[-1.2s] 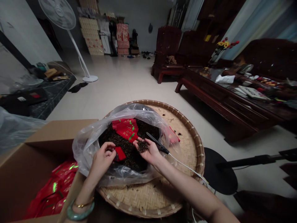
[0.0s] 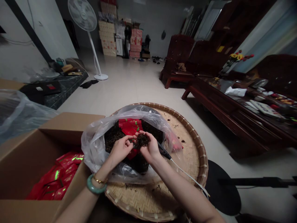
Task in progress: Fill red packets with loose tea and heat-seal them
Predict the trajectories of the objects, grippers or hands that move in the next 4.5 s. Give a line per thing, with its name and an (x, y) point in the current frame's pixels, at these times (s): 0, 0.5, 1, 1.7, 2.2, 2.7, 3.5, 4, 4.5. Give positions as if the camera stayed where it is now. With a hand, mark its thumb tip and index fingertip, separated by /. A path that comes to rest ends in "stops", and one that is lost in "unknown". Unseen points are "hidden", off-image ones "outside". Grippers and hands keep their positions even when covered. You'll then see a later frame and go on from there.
handful of dark tea leaves: (142, 141) (138, 141) (134, 143) hidden hidden hidden hidden hidden hidden
left hand: (133, 144)/(135, 139) (132, 143)/(133, 135) (129, 143)/(131, 134) (130, 143)/(131, 135) (130, 146)/(133, 137) (129, 146)/(132, 137) (127, 146)/(129, 137) stops
right hand: (144, 133)/(142, 132) (142, 140)/(137, 132) (134, 147)/(129, 139) (135, 151)/(131, 147) (136, 149)/(131, 143) (135, 148)/(131, 145) (130, 158)/(129, 152) (134, 149)/(132, 149) (133, 154)/(132, 153)

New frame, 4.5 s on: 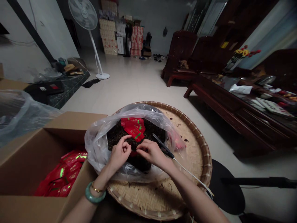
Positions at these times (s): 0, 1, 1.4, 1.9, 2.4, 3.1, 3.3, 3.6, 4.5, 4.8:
red foil tea packet: (133, 154) (137, 151) (133, 154) (136, 156) (139, 157) (136, 157) (138, 157) (139, 159) (140, 160) (137, 153)
left hand: (130, 146)/(132, 137) (138, 160)/(137, 159) (134, 155)/(140, 152) (139, 161)/(141, 158) (144, 163)/(142, 159) (142, 159)/(140, 156) (143, 159)/(141, 156) (145, 164)/(141, 158) (147, 162)/(146, 158) (145, 153)/(143, 150)
right hand: (136, 153)/(135, 152) (138, 148)/(138, 151) (141, 156)/(139, 157) (139, 160)/(137, 158) (143, 143)/(144, 146) (140, 151)/(140, 153) (138, 149)/(139, 142) (136, 144)/(141, 147) (134, 148)/(141, 152) (151, 146)/(153, 136)

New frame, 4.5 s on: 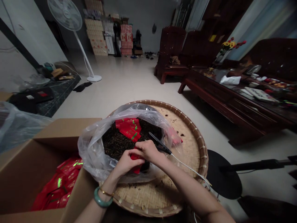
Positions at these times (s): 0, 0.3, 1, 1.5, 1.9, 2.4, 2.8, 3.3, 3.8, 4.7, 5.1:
red foil tea packet: (136, 160) (133, 154) (135, 154) (137, 155) (137, 151) (137, 152) (138, 150) (139, 152) (133, 149) hidden hidden
red foil tea packet: hidden hidden hidden hidden hidden hidden hidden hidden hidden (131, 135) (136, 144)
black handheld heat sealer: (161, 144) (161, 144) (151, 144) (144, 143) (147, 140) (147, 142) (151, 138) hidden hidden (159, 145) (159, 145)
left hand: (144, 162)/(143, 158) (141, 153)/(139, 151) (143, 153)/(141, 150) (144, 158)/(142, 154) (144, 156)/(141, 153) (144, 156)/(142, 153) (144, 157)/(142, 154) (146, 160)/(141, 157) (135, 155)/(133, 152) (127, 135)/(124, 129) (134, 143)/(134, 144)
right hand: (130, 150)/(138, 153) (148, 145)/(149, 134) (149, 150)/(146, 138) (143, 147)/(139, 142) (146, 144)/(143, 138) (146, 145)/(143, 140) (149, 142)/(147, 137) (144, 140)/(144, 139) (144, 132)/(140, 137) (135, 135)/(134, 137) (137, 139)/(133, 131)

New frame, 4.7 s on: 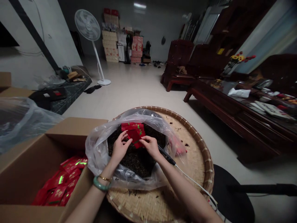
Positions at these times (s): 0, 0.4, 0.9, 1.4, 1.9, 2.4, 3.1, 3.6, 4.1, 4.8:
red foil tea packet: (136, 139) (140, 149) (140, 151) (141, 151) (139, 153) (137, 155) (130, 151) (130, 151) (130, 151) (132, 154)
left hand: (132, 139)/(129, 132) (138, 147)/(138, 149) (138, 152)/(140, 150) (138, 151)/(139, 144) (133, 150)/(134, 142) (135, 158)/(139, 146) (130, 154)/(131, 144) (130, 154)/(131, 144) (131, 155)/(130, 143) (132, 157)/(134, 146)
right hand: (139, 140)/(138, 141) (142, 144)/(139, 135) (145, 146)/(143, 146) (145, 150)/(141, 150) (147, 147)/(139, 153) (144, 144)/(133, 154) (141, 179)/(133, 164) (143, 164)/(140, 159) (142, 158)/(141, 150) (146, 151)/(144, 149)

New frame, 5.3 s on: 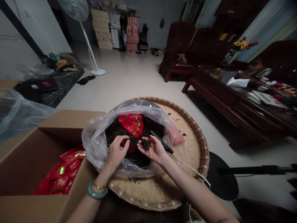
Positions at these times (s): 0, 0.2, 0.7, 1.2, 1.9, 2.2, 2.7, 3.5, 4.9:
handful of dark tea leaves: (146, 145) (146, 145) (143, 144) (140, 143) (139, 143) hidden hidden hidden hidden
left hand: (128, 141)/(129, 139) (128, 140)/(129, 138) (133, 145)/(133, 137) (134, 146)/(135, 136) (134, 146)/(135, 136) (133, 145)/(133, 134) (131, 143)/(129, 133) stops
right hand: (149, 136)/(144, 138) (148, 135)/(142, 137) (144, 153)/(140, 139) (141, 149)/(138, 140) (139, 148)/(136, 140) (140, 147)/(136, 148) (136, 148)/(134, 144) (137, 147)/(133, 142) (134, 151)/(131, 148)

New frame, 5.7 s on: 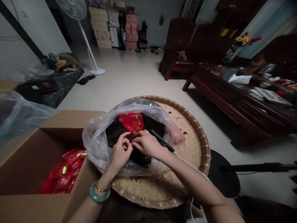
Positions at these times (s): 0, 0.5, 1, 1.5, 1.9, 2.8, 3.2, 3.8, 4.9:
red foil tea packet: (131, 146) (132, 146) (133, 142) (140, 147) (140, 147) (141, 151) stops
left hand: (131, 145)/(130, 133) (132, 144)/(131, 133) (135, 148)/(131, 133) (138, 153)/(140, 144) (141, 156)/(142, 145) (147, 162)/(145, 154) (146, 160)/(143, 153) (147, 157)/(146, 151) (148, 156)/(147, 148)
right hand: (134, 145)/(133, 145) (134, 146)/(134, 146) (141, 140)/(140, 141) (143, 141)/(145, 144) (144, 140)/(144, 143) (143, 142)/(145, 146) (144, 145)/(146, 149) (145, 146)/(144, 148) (143, 147)/(146, 138)

